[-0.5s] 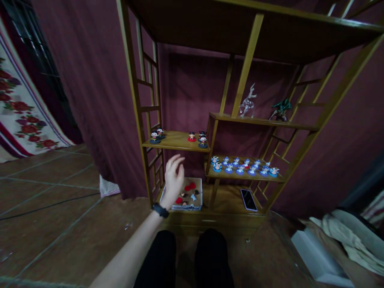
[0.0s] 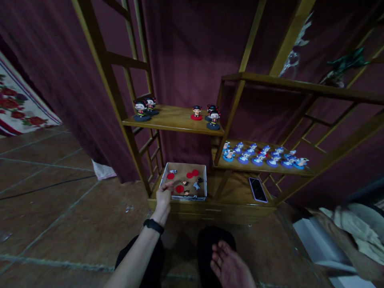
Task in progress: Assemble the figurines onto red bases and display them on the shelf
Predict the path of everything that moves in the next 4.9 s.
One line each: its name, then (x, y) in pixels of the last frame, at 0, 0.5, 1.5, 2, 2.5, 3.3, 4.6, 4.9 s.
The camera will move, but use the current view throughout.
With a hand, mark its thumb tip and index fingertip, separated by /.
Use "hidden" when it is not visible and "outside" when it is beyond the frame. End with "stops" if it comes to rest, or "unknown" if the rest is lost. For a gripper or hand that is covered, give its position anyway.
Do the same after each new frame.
small white and dark figurine: (196, 186) (196, 186) (196, 186) (196, 186) (194, 186) (186, 175) hidden hidden
round red base: (179, 189) (179, 189) (179, 189) (181, 188) (182, 181) (180, 174) (183, 175) (183, 176)
left hand: (175, 187)/(174, 183) (167, 173)/(168, 170) (176, 175)/(177, 174) (180, 190)/(181, 185) (184, 183)/(184, 181) (179, 171)/(179, 173) (185, 175)/(185, 176) (185, 176)/(185, 177)
right hand: (227, 250)/(221, 245) (195, 185)/(194, 186) (197, 187)/(193, 188) (198, 184)/(195, 181) (197, 184)/(194, 180) (186, 172)/(187, 172) unknown

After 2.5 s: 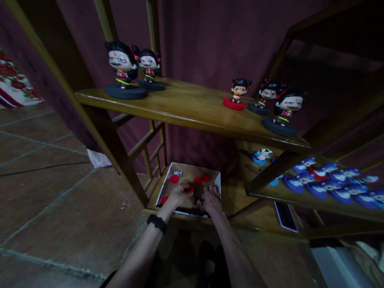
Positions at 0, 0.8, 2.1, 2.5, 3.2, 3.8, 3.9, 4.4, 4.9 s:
small white and dark figurine: (203, 196) (196, 185) hidden hidden (191, 180) (196, 183) stops
left hand: (192, 195)/(192, 191) (188, 180)/(187, 182) (195, 186)/(195, 187) (195, 187)/(194, 188) (189, 183)/(188, 183) (195, 186)/(192, 184) stops
right hand: (208, 196)/(204, 190) (197, 183)/(198, 181) unknown

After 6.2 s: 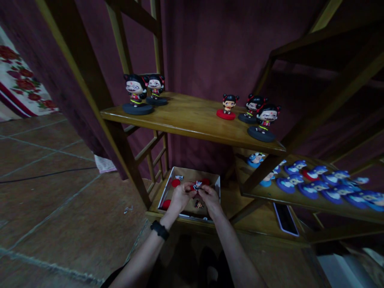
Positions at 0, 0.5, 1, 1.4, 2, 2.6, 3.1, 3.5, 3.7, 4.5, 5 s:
small white and dark figurine: (197, 186) (198, 185) (200, 185) (201, 188) (201, 189) (193, 192) (180, 215) outside outside outside outside
round red base: (193, 189) (198, 192) hidden hidden hidden (193, 198) (183, 222) outside outside outside outside
left hand: (198, 193)/(196, 186) (199, 192)/(199, 186) (196, 194)/(197, 184) (194, 196)/(198, 186) (196, 197)/(199, 188) (193, 194)/(193, 192) (180, 219)/(180, 215) outside outside outside outside
right hand: (198, 189)/(197, 187) (201, 187)/(201, 185) (204, 185)/(201, 183) (202, 187)/(201, 184) (202, 189)/(202, 186) (199, 191)/(197, 190) (194, 222)/(189, 216) outside outside outside outside

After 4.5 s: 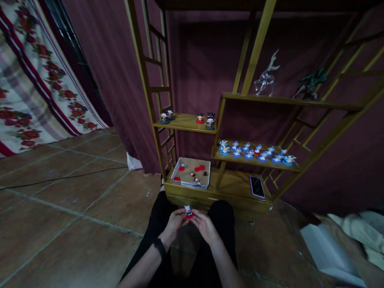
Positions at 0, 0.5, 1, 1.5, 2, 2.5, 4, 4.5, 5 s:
small white and dark figurine: (188, 210) (193, 210) (191, 213) (190, 209) (194, 190) (202, 186) (188, 183) (193, 182) (204, 186)
round red base: (189, 217) (194, 217) (191, 219) (191, 214) (194, 197) (202, 190) (186, 188) (193, 187) (202, 190)
left hand: (189, 213)/(189, 211) (194, 212)/(193, 211) (192, 215)/(191, 213) (190, 211)/(190, 209) (193, 196)/(194, 192) (203, 188)/(202, 185) (187, 187)/(186, 184) (193, 187)/(191, 184) (202, 190)/(201, 186)
right hand: (199, 214)/(195, 211) (203, 214)/(199, 211) (201, 217)/(197, 213) (198, 215)/(196, 210) (201, 198)/(198, 194) (206, 189)/(205, 186) (189, 186)/(188, 185) (196, 186)/(196, 183) (205, 191)/(206, 188)

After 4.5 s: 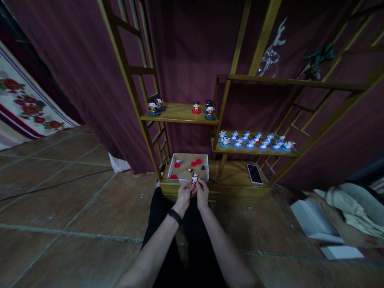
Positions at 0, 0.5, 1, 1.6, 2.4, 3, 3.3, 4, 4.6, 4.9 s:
small white and dark figurine: (194, 179) (206, 182) (205, 182) (205, 183) (205, 183) (206, 183) (206, 184) (206, 182) (207, 187) (204, 189)
round red base: (194, 186) (204, 187) (204, 186) (204, 187) (204, 189) (205, 190) (205, 190) (203, 184) (203, 191) (203, 195)
left hand: (195, 186)/(193, 182) (205, 187)/(203, 183) (205, 186)/(204, 183) (205, 186)/(204, 184) (206, 186)/(204, 185) (207, 185)/(204, 185) (206, 186)/(204, 185) (204, 186)/(204, 183) (206, 191)/(205, 189) (202, 192)/(202, 189)
right hand: (198, 184)/(197, 180) (208, 187)/(208, 183) (208, 187)/(207, 183) (207, 186)/(207, 184) (209, 187)/(208, 185) (210, 185)/(208, 185) (209, 185)/(208, 186) (207, 187)/(207, 184) (209, 191)/(210, 189) (206, 193)/(206, 191)

